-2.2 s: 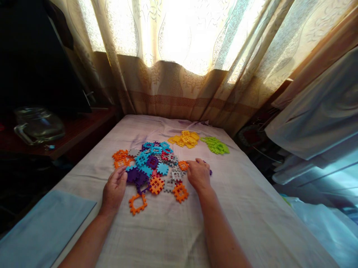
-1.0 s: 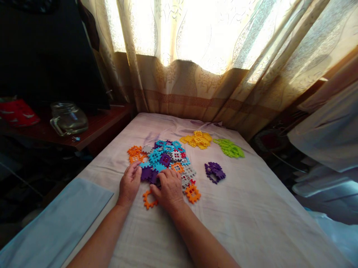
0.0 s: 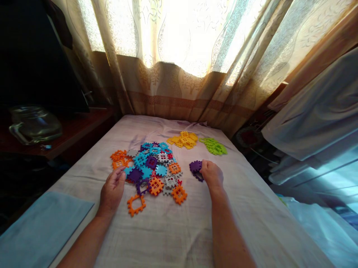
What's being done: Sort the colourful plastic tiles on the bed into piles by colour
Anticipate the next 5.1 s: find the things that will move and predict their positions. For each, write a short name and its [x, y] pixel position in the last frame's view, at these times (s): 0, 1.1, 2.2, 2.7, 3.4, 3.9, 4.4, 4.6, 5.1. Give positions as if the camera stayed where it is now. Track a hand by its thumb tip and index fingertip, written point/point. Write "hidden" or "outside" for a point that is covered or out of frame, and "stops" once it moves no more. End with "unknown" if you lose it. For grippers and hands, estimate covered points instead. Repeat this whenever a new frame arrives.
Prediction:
solid purple square tile: [135, 176] [135, 176] [135, 176] [139, 182] [185, 169] [204, 164] [194, 166] hidden hidden
left hand: [125, 174]/[125, 168] [124, 174]/[125, 168] [126, 175]/[127, 169] [133, 179]/[136, 171] [134, 179]/[134, 170] [135, 178]/[133, 170] [137, 180]/[139, 172] [135, 178]/[137, 171] [134, 177]/[136, 170]
right hand: [204, 161]/[201, 167] [149, 186]/[147, 185] [189, 162]/[187, 161] [143, 189]/[144, 178] [155, 175]/[154, 177] [211, 163]/[207, 161] [199, 160]/[195, 159] [162, 166]/[159, 161] [151, 162]/[149, 158]

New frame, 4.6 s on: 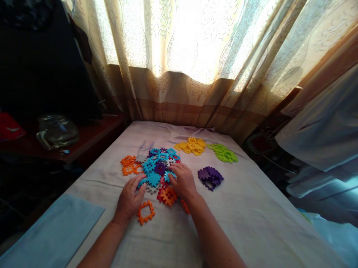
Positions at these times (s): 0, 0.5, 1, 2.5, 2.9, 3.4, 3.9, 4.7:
purple window tile: [161, 168] [158, 167] [229, 180] hidden hidden hidden hidden hidden
purple open frame tile: hidden hidden [160, 170] [158, 165] [214, 166] [214, 172] hidden hidden
left hand: [145, 185]/[146, 177] [144, 183]/[145, 176] [144, 183]/[145, 176] [143, 177]/[141, 168] [142, 177]/[141, 168] stops
right hand: [171, 173]/[168, 168] [160, 168]/[158, 164] [228, 183]/[229, 174] [162, 166]/[161, 167] [219, 167]/[218, 167] [224, 174]/[222, 174] [160, 157]/[160, 150] [153, 160]/[154, 152]

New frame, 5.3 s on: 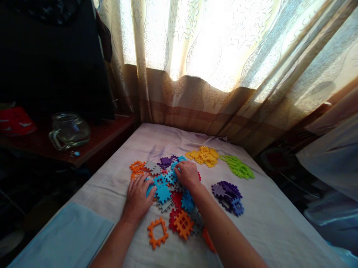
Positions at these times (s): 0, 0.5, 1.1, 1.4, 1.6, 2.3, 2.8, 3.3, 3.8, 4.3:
purple toothed tile: [165, 162] [165, 161] [217, 174] [217, 178] hidden hidden hidden hidden hidden hidden
purple lattice tile: [174, 159] [174, 159] [174, 159] [174, 159] [174, 159] [200, 165] [220, 170] [219, 180] hidden hidden
purple cut-out tile: hidden hidden [164, 165] [164, 165] [164, 165] [164, 165] [164, 165] [164, 165] [164, 165] [170, 157]
right hand: [174, 168]/[175, 169] [164, 164]/[164, 157] [214, 177]/[214, 173] [211, 176]/[211, 175] [195, 166]/[194, 164] [173, 154]/[172, 156] [223, 165]/[220, 165] [226, 167]/[221, 167] [171, 167]/[167, 163] [174, 162]/[172, 158]

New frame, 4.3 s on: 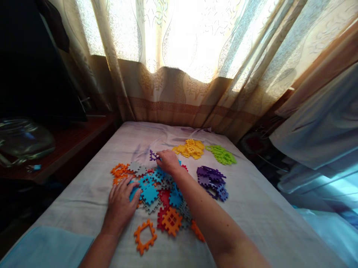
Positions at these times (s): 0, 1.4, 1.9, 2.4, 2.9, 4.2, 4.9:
pile of purple tiles: [213, 182] [229, 178] [251, 179] [251, 182] [248, 182] stops
orange square cut-out tile: [197, 230] [197, 230] [197, 230] [197, 230] [197, 230] [209, 201] [217, 191]
orange window tile: [172, 221] [172, 221] [172, 221] [172, 221] [172, 221] [161, 219] [158, 219]
left hand: [138, 190]/[138, 185] [137, 189]/[137, 184] [136, 190]/[135, 185] [135, 188]/[137, 183] [139, 193]/[140, 186] [161, 209]/[159, 190] [128, 193]/[127, 183]
right hand: [159, 160]/[157, 156] [208, 177]/[208, 172] [230, 174]/[228, 170] [228, 177]/[226, 171] [203, 197]/[200, 194] [207, 207]/[208, 200] [189, 196]/[190, 193]

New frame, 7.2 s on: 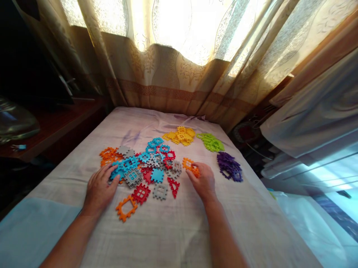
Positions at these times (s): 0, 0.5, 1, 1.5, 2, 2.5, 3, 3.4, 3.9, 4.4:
orange window tile: [191, 167] [199, 171] [197, 172] [197, 172] hidden hidden hidden hidden hidden hidden
orange open frame tile: [126, 208] [126, 208] [127, 209] [124, 217] [204, 169] [197, 172] stops
orange toothed tile: hidden hidden hidden hidden hidden hidden [121, 173] [121, 175] [123, 176] [138, 177]
left hand: [118, 175]/[117, 167] [118, 175]/[117, 167] [118, 175]/[118, 167] [118, 175]/[118, 166] [118, 175]/[118, 167] [129, 182]/[133, 176] [120, 175]/[123, 174] [117, 178]/[117, 171] [120, 182]/[120, 171] [134, 178]/[138, 171]
right hand: [187, 170]/[190, 166] [198, 169]/[200, 167] [131, 218]/[127, 202] [121, 228]/[120, 208] [200, 165]/[205, 163] [186, 169]/[185, 164] [154, 188]/[150, 183] [159, 185]/[155, 182] [159, 184]/[155, 183] [155, 186]/[153, 174]

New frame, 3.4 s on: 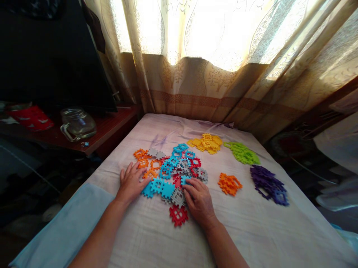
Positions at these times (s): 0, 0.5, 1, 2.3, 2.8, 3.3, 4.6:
orange toothed tile: [150, 174] [152, 176] [168, 179] [229, 182] [234, 180] [234, 180] hidden
orange cut-out tile: [156, 165] [156, 165] [156, 165] [156, 165] [156, 165] [156, 165] [172, 169]
orange toothed tile: [143, 164] [143, 164] [143, 164] [143, 164] [147, 164] [196, 176] [236, 179]
left hand: [147, 177]/[146, 170] [149, 181]/[149, 171] [164, 179]/[167, 173] [162, 175]/[162, 172] [153, 171]/[153, 171] [171, 177]/[172, 176] [169, 176]/[170, 174]
right hand: [186, 190]/[181, 187] [186, 190]/[181, 187] [183, 190]/[182, 178] [234, 179]/[231, 177] [224, 178]/[219, 176] [204, 178]/[200, 176] [213, 177]/[208, 175]

